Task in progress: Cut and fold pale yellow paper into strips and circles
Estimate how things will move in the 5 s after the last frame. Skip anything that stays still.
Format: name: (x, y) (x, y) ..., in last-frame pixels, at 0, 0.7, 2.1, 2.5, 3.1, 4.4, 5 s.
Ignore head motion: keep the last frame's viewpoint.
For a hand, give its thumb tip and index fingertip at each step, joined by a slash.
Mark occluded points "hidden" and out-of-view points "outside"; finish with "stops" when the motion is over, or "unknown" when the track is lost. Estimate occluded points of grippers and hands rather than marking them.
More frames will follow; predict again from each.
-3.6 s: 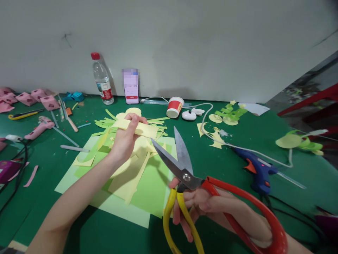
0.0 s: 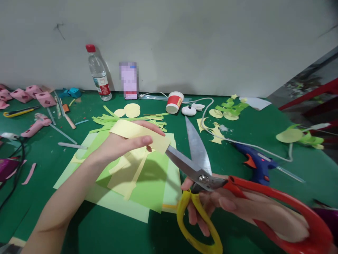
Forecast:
red and yellow handled scissors: (208, 186) (206, 188) hidden hidden (205, 157) (208, 165) (208, 165)
long pale yellow paper strip: (138, 132) (149, 140) (152, 140) (117, 103) (146, 130) (165, 139) (196, 133)
left hand: (156, 140)/(162, 137) (169, 160)/(169, 159) (165, 161)/(165, 161) (130, 107)/(133, 119) (166, 135)/(164, 143) (200, 110)/(197, 104) (110, 178)/(114, 171)

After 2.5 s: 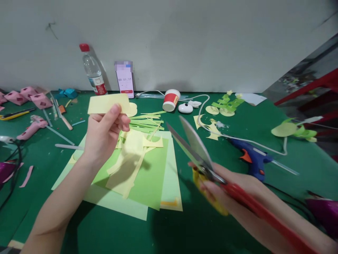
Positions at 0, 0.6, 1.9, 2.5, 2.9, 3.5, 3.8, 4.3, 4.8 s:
red and yellow handled scissors: hidden (200, 154) (203, 162) stops
long pale yellow paper strip: (109, 104) (140, 129) (158, 137) (190, 131) (198, 134) (201, 134) (204, 133) (165, 177) (169, 166)
tiny yellow paper star: hidden hidden hidden hidden (91, 179) (102, 155) (108, 148) hidden hidden
left hand: (123, 107)/(126, 119) (159, 134)/(158, 142) (191, 108)/(189, 102) (107, 179)/(111, 171) (90, 183)/(95, 178) (101, 159)/(104, 158) (110, 151)/(112, 151) (136, 134)/(142, 138) (157, 132)/(153, 146)

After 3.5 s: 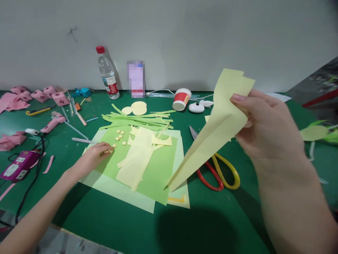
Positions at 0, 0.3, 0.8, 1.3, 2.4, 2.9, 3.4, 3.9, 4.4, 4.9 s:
long pale yellow paper strip: (212, 130) (215, 130) (174, 170) (179, 159) (178, 156) (181, 152) (177, 139) (182, 158) (180, 148) (174, 141)
tiny yellow paper star: (113, 148) (119, 143) hidden hidden hidden hidden hidden hidden hidden hidden
left hand: (113, 152)/(115, 152) (120, 145)/(122, 145) (147, 129)/(152, 134) (168, 127)/(163, 140) (171, 130)/(159, 145) (175, 137)/(157, 154) (168, 129)/(168, 149) (171, 139)/(166, 153) (174, 140)/(164, 153) (173, 136)/(166, 147)
right hand: (227, 99)/(229, 104) (231, 98)/(232, 102) (175, 125)/(172, 126) (182, 120)/(182, 130) (184, 119)/(181, 126) (182, 122)/(186, 137) (181, 120)/(189, 135) (185, 119)/(194, 136) (185, 121)/(190, 136) (178, 125)/(181, 140)

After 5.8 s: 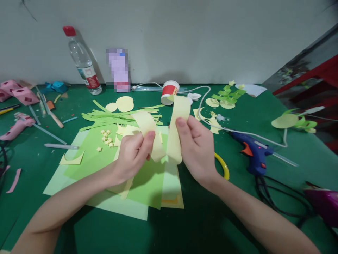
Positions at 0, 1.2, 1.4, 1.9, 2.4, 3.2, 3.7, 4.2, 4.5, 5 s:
long pale yellow paper strip: (162, 141) (165, 135) (165, 135) (162, 138) (161, 131) (148, 125) (173, 145) (177, 135) (166, 130) (166, 180)
long pale yellow paper strip: hidden hidden hidden hidden hidden (169, 127) (148, 146) stops
left hand: (154, 134)/(149, 156) (161, 138)/(152, 154) (161, 137)/(152, 154) (159, 139)/(153, 156) (165, 143)/(156, 157) (150, 129)/(147, 151) unknown
right hand: (175, 120)/(176, 137) (174, 123)/(180, 142) (174, 124)/(180, 142) (177, 124)/(181, 143) (177, 121)/(176, 135) (149, 134)/(146, 154) (183, 111)/(172, 119) (155, 156)/(144, 161) (157, 173)/(154, 171) (196, 142)/(194, 150)

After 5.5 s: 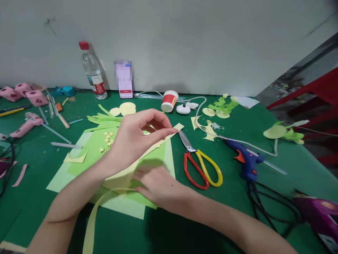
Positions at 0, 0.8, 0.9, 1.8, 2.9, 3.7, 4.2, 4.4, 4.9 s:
long pale yellow paper strip: (120, 178) (163, 164) (152, 160) (140, 171) (151, 173) (150, 174) (156, 172) (150, 176) (144, 182)
left hand: (180, 131)/(171, 132) (188, 142)/(193, 141) (187, 142)/(192, 142) (180, 146)/(188, 150) (185, 148)/(186, 150) (183, 143)/(177, 149) (181, 140)/(183, 138) (184, 140)/(185, 146) (179, 153)/(181, 165)
right hand: (138, 188)/(136, 186) (194, 142)/(188, 144) (194, 140)/(190, 141) (190, 141)/(190, 140) (188, 148)/(191, 152) (181, 145)/(184, 149) (188, 135)/(191, 140) (188, 134)/(191, 139) (176, 150)/(186, 162)

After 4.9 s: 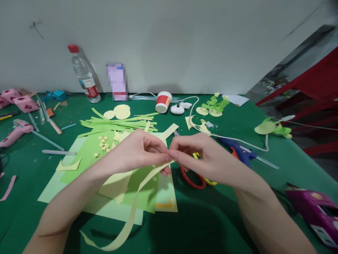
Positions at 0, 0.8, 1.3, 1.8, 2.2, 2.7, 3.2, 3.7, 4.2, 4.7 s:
long pale yellow paper strip: (138, 190) (134, 183) (123, 179) (120, 176) (122, 175) (118, 182) (107, 175) (155, 177) (156, 182) (119, 180)
left hand: (173, 157)/(175, 169) (166, 169)/(162, 178) (166, 170)/(163, 177) (167, 171)/(166, 174) (167, 172)/(164, 176) (166, 188)/(163, 191) (144, 180)/(140, 185) (161, 178)/(156, 192) (162, 186)/(157, 198) (151, 177)/(146, 185)
right hand: (169, 154)/(180, 166) (188, 162)/(192, 170) (174, 163)/(181, 177) (179, 166)/(185, 178) (176, 167)/(174, 174) (173, 180)/(181, 189) (203, 172)/(215, 182) (164, 176)/(161, 179) (170, 185)/(171, 188) (190, 162)/(189, 165)

